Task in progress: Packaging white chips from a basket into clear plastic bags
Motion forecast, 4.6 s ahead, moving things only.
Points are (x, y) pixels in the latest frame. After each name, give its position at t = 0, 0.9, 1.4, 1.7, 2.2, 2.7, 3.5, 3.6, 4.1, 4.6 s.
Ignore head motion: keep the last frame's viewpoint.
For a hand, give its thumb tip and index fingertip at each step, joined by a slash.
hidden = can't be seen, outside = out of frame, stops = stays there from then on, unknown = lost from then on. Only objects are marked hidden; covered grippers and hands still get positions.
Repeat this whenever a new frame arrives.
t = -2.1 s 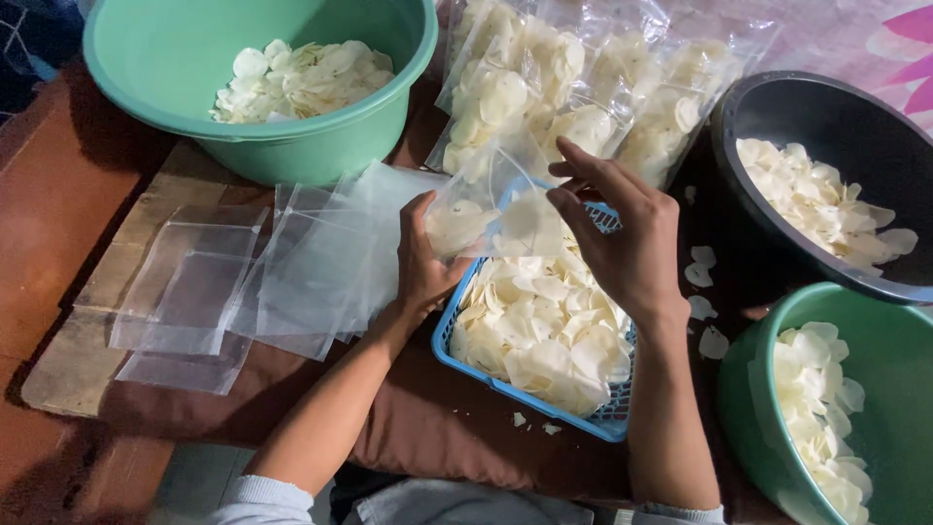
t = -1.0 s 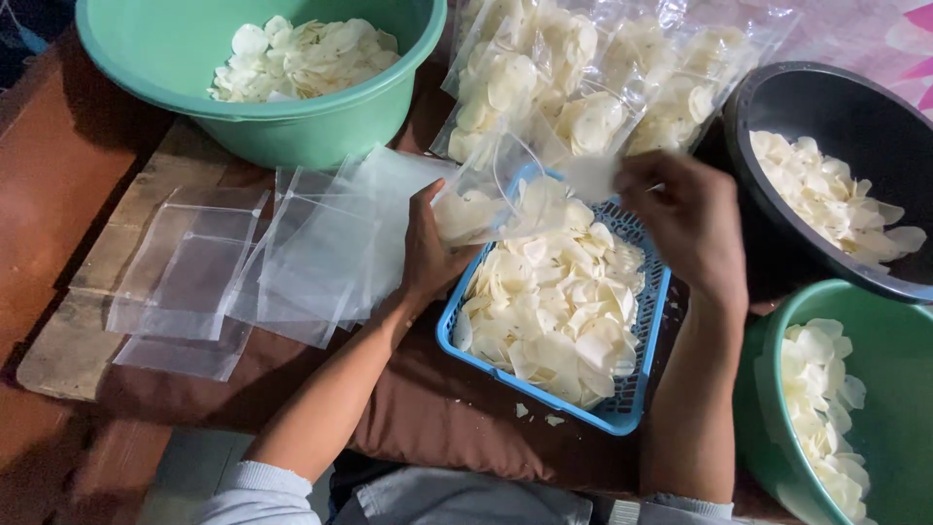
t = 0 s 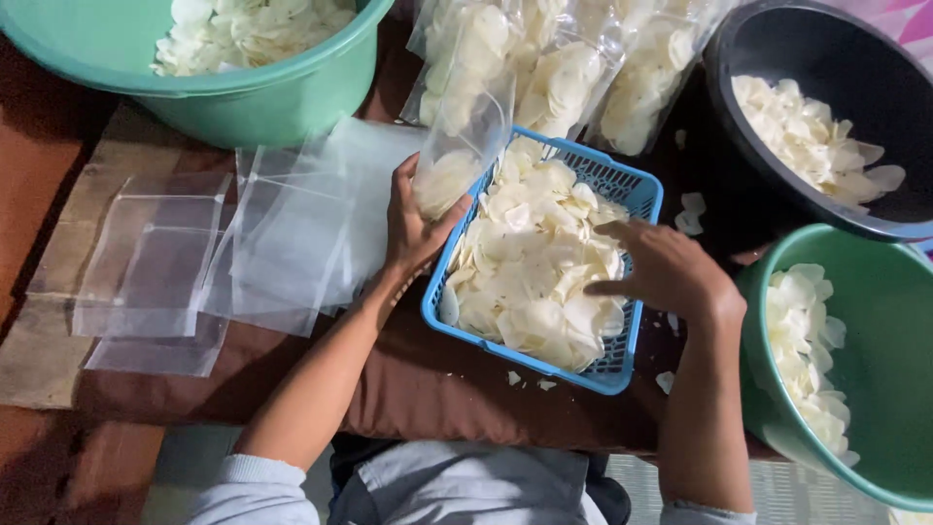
clear plastic bag of chips: (459, 157) (459, 163) (453, 166) (447, 161) (475, 177) (487, 192) (456, 165) (476, 167) (485, 174) (501, 177)
white chip: hidden hidden hidden (561, 185) (567, 162) (608, 137) hidden hidden hidden hidden
white chip: hidden hidden hidden hidden hidden hidden hidden hidden (588, 159) (569, 139)
left hand: (477, 203)/(425, 156) (473, 208)/(426, 160) (470, 210)/(424, 164) (472, 213)/(418, 159) (471, 227)/(433, 160) (474, 229)/(436, 164) (477, 210)/(429, 163) (484, 222)/(437, 163) (478, 221)/(434, 162) (485, 220)/(442, 158)
right hand: (595, 290)/(600, 233) (558, 327)/(566, 260) (579, 259)/(584, 185) (575, 188)/(570, 173) (597, 156)/(595, 140) (633, 133)/(658, 108) (557, 214)/(554, 190) (555, 237)/(541, 201) (608, 155)/(591, 139) (590, 143)/(603, 118)

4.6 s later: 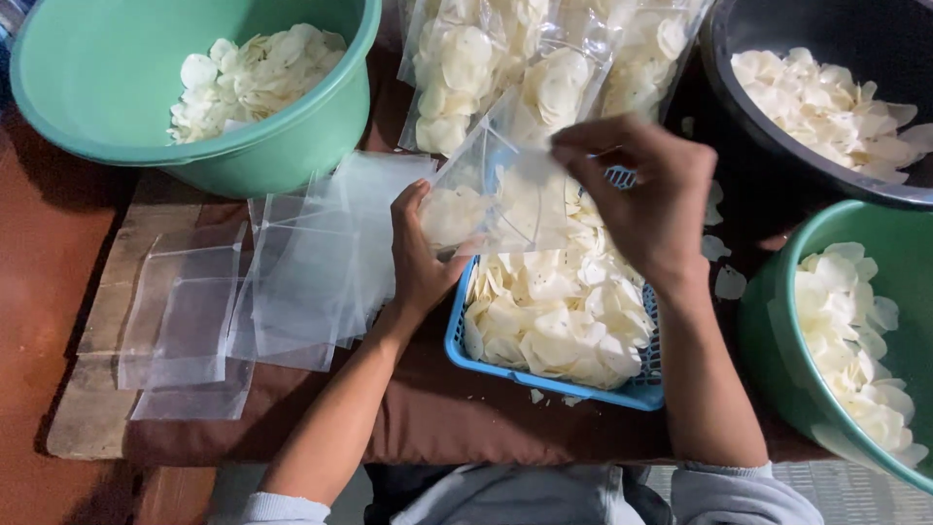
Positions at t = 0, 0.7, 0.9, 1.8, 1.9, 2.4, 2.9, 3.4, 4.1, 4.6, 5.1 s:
clear plastic bag of chips: (488, 197) (459, 181) (462, 181) (471, 193) (474, 193) (434, 172) (465, 186) (473, 191) (451, 179) (462, 177) (468, 182)
left hand: (479, 240)/(427, 186) (477, 236)/(421, 184) (479, 236)/(417, 184) (472, 241)/(416, 186) (472, 239)/(416, 187) (468, 222)/(413, 179) (486, 249)/(427, 182) (485, 252)/(425, 181) (477, 232)/(419, 176) (478, 234)/(424, 179) (475, 240)/(427, 179)
right hand: (556, 161)/(563, 136) (572, 212)/(566, 211) (567, 200)/(562, 204) (530, 189)/(522, 179) (538, 174)/(530, 157) (549, 247)/(549, 227) (581, 140)/(618, 111) (519, 186)/(508, 155) (542, 254)/(522, 233) (568, 151)/(574, 129) (544, 155)/(548, 141)

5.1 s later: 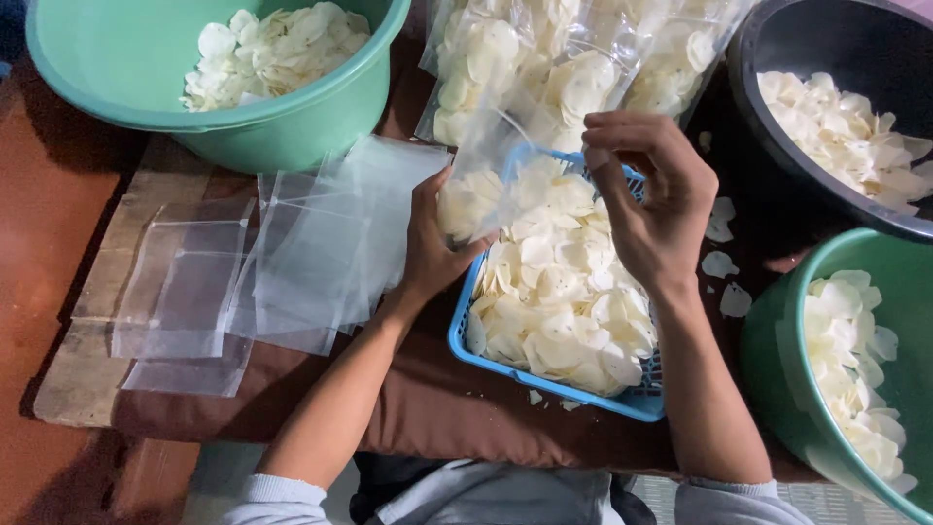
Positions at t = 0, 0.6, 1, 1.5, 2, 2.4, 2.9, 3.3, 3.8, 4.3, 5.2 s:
clear plastic bag of chips: (491, 178) (485, 174) (491, 179) (497, 194) (453, 168) (464, 170) (480, 183) (486, 184) (496, 189) (487, 182) (472, 175)
white chip: hidden hidden hidden hidden hidden hidden (562, 225) (559, 197) hidden hidden hidden
right hand: (581, 155)/(589, 141) (550, 257)/(556, 241) (557, 196)/(549, 190) (565, 166)/(569, 159) (591, 259)/(606, 223) (604, 227)/(597, 224) (577, 216)/(572, 201) (583, 202)/(576, 182) (547, 202)/(554, 192) (575, 259)/(582, 261) (588, 170)/(591, 164)

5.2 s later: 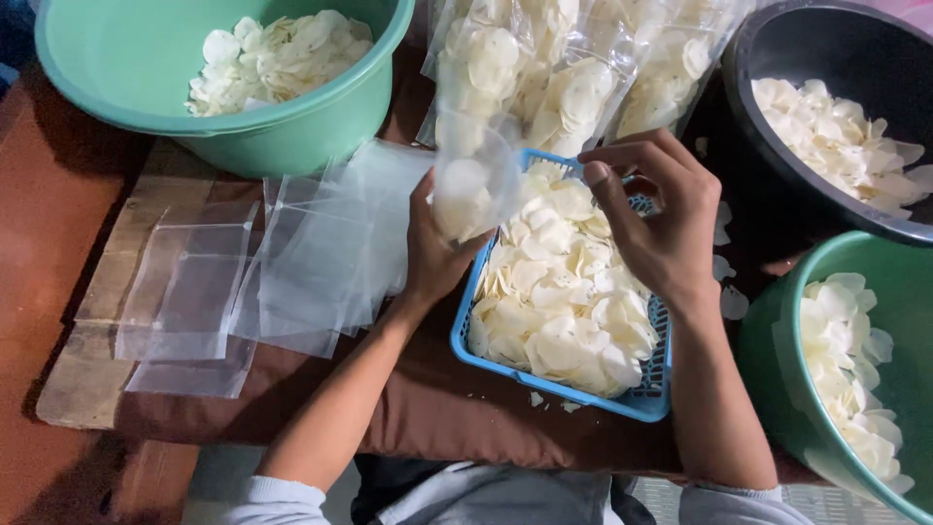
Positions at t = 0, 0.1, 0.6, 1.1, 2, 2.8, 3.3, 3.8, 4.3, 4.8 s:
clear plastic bag of chips: (471, 178) (455, 173) (484, 181) (498, 196) (494, 201) (491, 202) stops
left hand: (491, 232)/(435, 174) (492, 232)/(432, 168) (501, 241)/(453, 180) (489, 241)/(448, 172) (505, 251)/(456, 171) (506, 262)/(458, 172) (506, 256)/(461, 177) stops
right hand: (585, 171)/(588, 165) (580, 185)/(579, 172) (560, 259)/(557, 241) (581, 210)/(606, 146) (560, 230)/(534, 183) (564, 210)/(559, 144) outside unknown

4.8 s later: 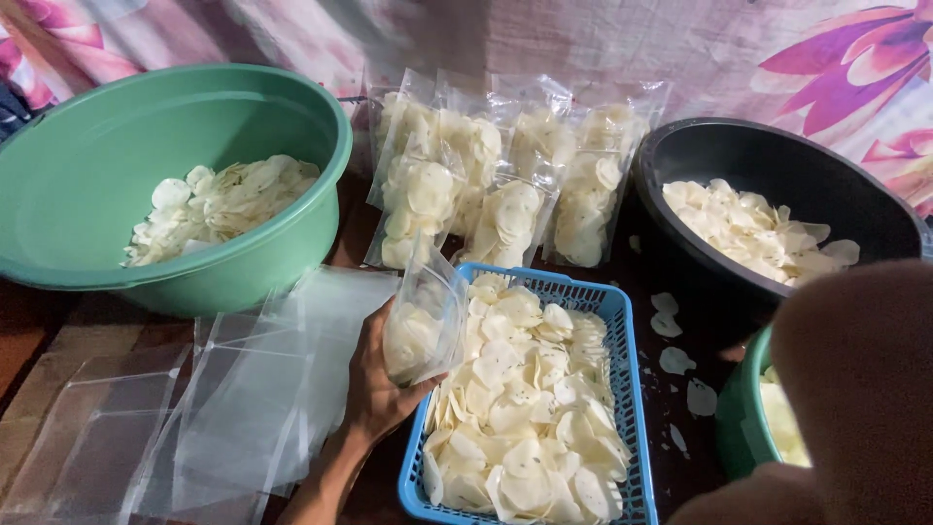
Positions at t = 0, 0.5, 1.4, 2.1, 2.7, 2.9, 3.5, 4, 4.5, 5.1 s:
clear plastic bag of chips: (423, 321) (414, 317) (418, 323) (429, 325) (422, 324) (423, 319) (430, 329) (395, 308) (405, 326) (400, 324)
left hand: (447, 376)/(402, 302) (445, 372)/(393, 298) (438, 374)/(391, 302) (440, 375)/(395, 303) (437, 374)/(392, 304) (437, 373)/(393, 303) (439, 380)/(395, 309) (431, 365)/(370, 308) (437, 369)/(382, 310) (434, 373)/(382, 311)

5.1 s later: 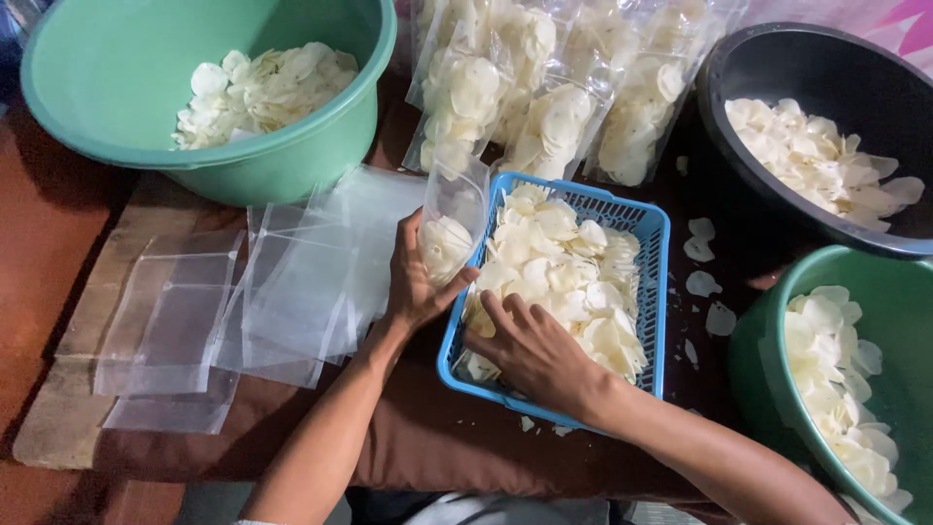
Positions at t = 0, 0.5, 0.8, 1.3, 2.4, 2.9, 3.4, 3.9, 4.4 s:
clear plastic bag of chips: (452, 225) (455, 226) (466, 236) (466, 232) (464, 236) stops
right hand: (512, 351)/(471, 328) (558, 242)/(547, 228) (554, 243)/(548, 231) (525, 275)/(519, 241) (523, 228)/(520, 219) (568, 229)/(560, 213) (560, 237)/(555, 227) (556, 215)/(565, 206) (536, 227)/(538, 191)

